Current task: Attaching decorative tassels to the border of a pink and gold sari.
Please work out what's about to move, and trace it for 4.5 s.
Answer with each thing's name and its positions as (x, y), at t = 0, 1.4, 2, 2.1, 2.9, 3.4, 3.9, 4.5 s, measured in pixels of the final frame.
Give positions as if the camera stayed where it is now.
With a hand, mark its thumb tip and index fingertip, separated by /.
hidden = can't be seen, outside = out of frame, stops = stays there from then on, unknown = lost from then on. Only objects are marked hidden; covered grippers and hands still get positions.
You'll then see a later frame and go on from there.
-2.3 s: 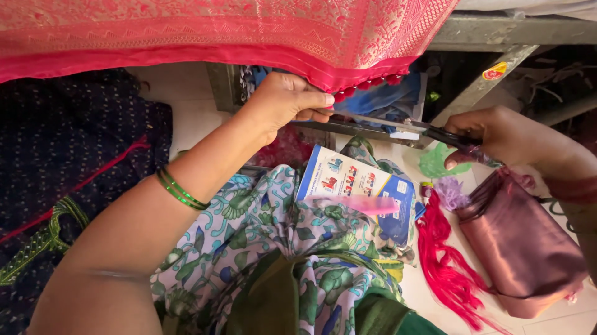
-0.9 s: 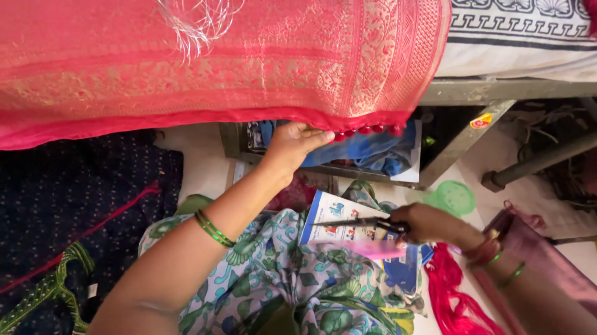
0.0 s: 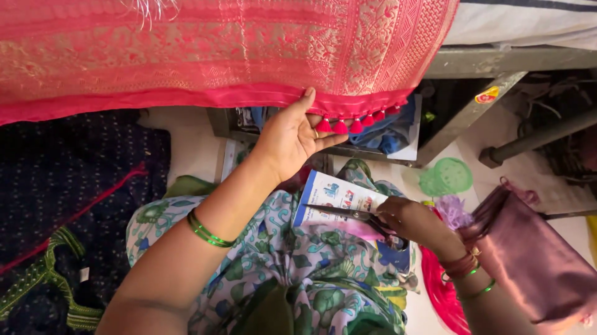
red thread bundle with needle: hidden (449, 234) (449, 234) (449, 232) (429, 261) hidden hidden (355, 165)
pink and gold sari: (238, 51) (269, 60) stops
left hand: (308, 90)/(324, 94) (348, 237)/(352, 232) (344, 229)/(348, 227) (343, 227)/(348, 225) (341, 231)/(341, 229) (332, 215)/(333, 213) (374, 208)/(380, 194) (296, 205)/(295, 214)
right hand: (383, 226)/(377, 218) (434, 247)/(436, 250) (430, 233)/(440, 222) (428, 248)/(438, 234) (432, 209)/(435, 205) (483, 244)/(486, 236) unknown

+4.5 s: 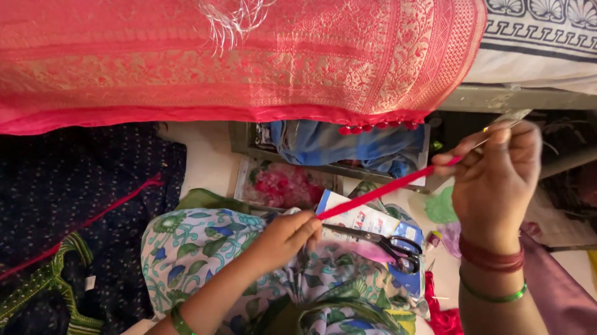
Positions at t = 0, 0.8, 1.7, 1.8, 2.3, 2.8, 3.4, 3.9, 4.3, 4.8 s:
black-handled scissors: (378, 239) (378, 239) (378, 239) (378, 239) (356, 252) (364, 262) (388, 311) stops
pink plastic comb: (359, 251) (359, 251) (359, 251) (359, 251) (359, 251) (359, 251) (342, 256) (415, 243) (432, 252) (409, 267)
red thread bundle with needle: (382, 190) (364, 174) (415, 151) (402, 183) (328, 217) (311, 204) (330, 214) (376, 235) (408, 250) (407, 260)
left hand: (318, 225)/(315, 234) (379, 140)/(382, 136) (352, 204)/(352, 200) (355, 203)/(356, 187) (317, 198)/(317, 194) (305, 200)/(309, 198) (328, 205)/(329, 206) (365, 219)/(370, 214) (391, 238)/(396, 241) (381, 263)/(383, 265)
right hand: (503, 131)/(491, 139) (403, 118)/(402, 113) unknown

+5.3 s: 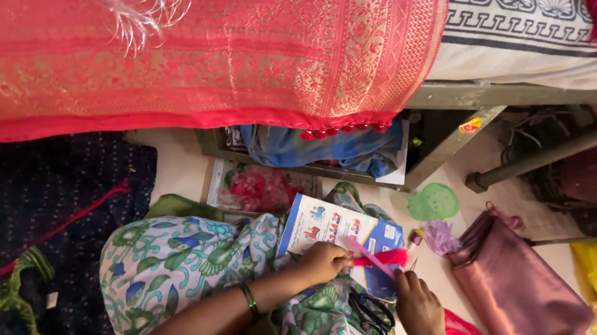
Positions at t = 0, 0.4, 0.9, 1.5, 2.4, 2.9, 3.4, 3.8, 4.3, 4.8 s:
pink plastic comb: (375, 262) (408, 242) (387, 259) (418, 265) (395, 250) (391, 256) (436, 259) (390, 257) (424, 254) (366, 264)
red thread bundle with needle: (381, 259) (378, 256) (376, 252) (374, 252) (362, 244) (361, 254) (363, 253) (356, 250) (361, 246) (362, 246)
left hand: (351, 265)/(349, 265) (348, 264)/(345, 266) (341, 260)/(337, 263) (333, 259)/(334, 260) (320, 256)/(322, 256) (326, 262)/(326, 264) (324, 261)/(324, 263) (324, 262)/(323, 263) (321, 256)/(320, 256) (320, 257)/(319, 257)
right hand: (408, 280)/(410, 275) (419, 270)/(427, 264) (413, 277)/(415, 271) (427, 282)/(431, 274) (416, 289)/(420, 276) (415, 295)/(421, 278) (424, 296)/(431, 284) (413, 295)/(416, 278) (421, 291)/(424, 286) (405, 297)/(402, 284)

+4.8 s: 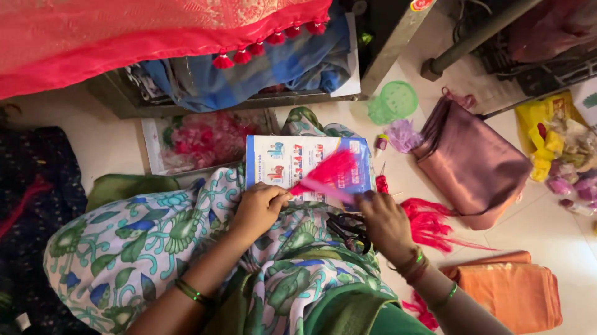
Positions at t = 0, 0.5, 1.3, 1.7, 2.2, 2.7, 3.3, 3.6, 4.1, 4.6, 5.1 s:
pink plastic comb: (331, 193) (372, 169) (254, 247) stops
red thread bundle with needle: (326, 172) (321, 175) (265, 157) (261, 150) (288, 129) (247, 120) (241, 130) (222, 144) (214, 170) (217, 134) (236, 122)
pink and gold sari: (154, 33) (154, 33) (154, 33) (154, 33) (154, 33) (84, 6) (86, 19) (82, 19) (60, 8) (61, 3) (62, 2)
left hand: (286, 196)/(285, 196) (279, 192)/(279, 192) (248, 162)/(251, 158) (264, 168)/(268, 163) (239, 155)/(228, 143) (211, 114)/(220, 110) (211, 125)/(213, 108) (205, 125)/(212, 115) (206, 111)/(230, 139) (223, 92)/(239, 112) (225, 91)/(250, 101)
right hand: (379, 208)/(374, 197) (391, 204)/(386, 186) (293, 168)/(282, 152) (273, 138)/(267, 132) (345, 64)/(336, 56) (252, 115)/(247, 118) (255, 119)/(243, 122) (246, 119)/(237, 121) (233, 134)/(236, 132) (238, 104)/(237, 96) (264, 55)/(275, 54)

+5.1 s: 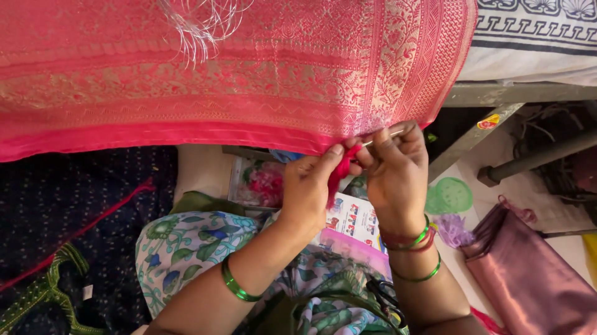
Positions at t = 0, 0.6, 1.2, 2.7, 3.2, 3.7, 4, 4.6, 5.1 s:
pink plastic comb: (355, 252) (355, 252) (355, 252) (355, 252) (355, 252) (345, 249) (355, 257) (384, 192) (380, 194)
red thread bundle with needle: (340, 172) (350, 139) (408, 128) hidden (317, 183) (313, 176) (321, 170) (326, 171) (325, 175)
pink and gold sari: (246, 73) (246, 75) (246, 77) (241, 58) (239, 60) (243, 64) (245, 62) stops
left hand: (337, 149)/(351, 160) (328, 146)/(338, 145) (331, 160)/(333, 160) (331, 158)/(332, 160) (329, 153)/(328, 149) (328, 152)/(330, 153) (331, 149)/(334, 149) (333, 155)/(336, 155) (335, 154)/(339, 153)
right hand: (379, 135)/(385, 136) (478, 60)/(494, 64) (583, 112)/(539, 115) (336, 165)/(331, 160) (332, 162)/(321, 165) (354, 267)/(353, 240) (369, 267)/(365, 243) (366, 197)/(347, 184) (367, 196)/(347, 189)

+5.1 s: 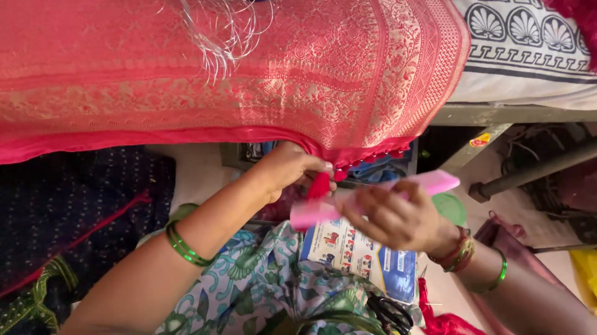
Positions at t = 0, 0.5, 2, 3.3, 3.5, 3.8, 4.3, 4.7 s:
pink plastic comb: (373, 199) (359, 240) (339, 268) stops
red thread bundle with needle: (319, 186) (319, 186) (323, 194) (322, 215) (333, 205) (330, 183) (322, 194) (327, 184)
pink and gold sari: (243, 73) (237, 74) (263, 108) (252, 90) (247, 89) (246, 91) (233, 89) (251, 84)
left hand: (329, 166)/(333, 165) (326, 161)/(330, 163) (328, 194)/(322, 190) (333, 179)/(336, 190) (331, 175)/(335, 181) (333, 172)/(334, 175) stops
right hand: (360, 206)/(341, 199) (362, 242)/(347, 237) (340, 171)/(329, 169) (338, 186)/(327, 191) (339, 193)/(334, 198) (369, 138)/(373, 141) (286, 37)/(274, 36) (337, 139)/(333, 141)

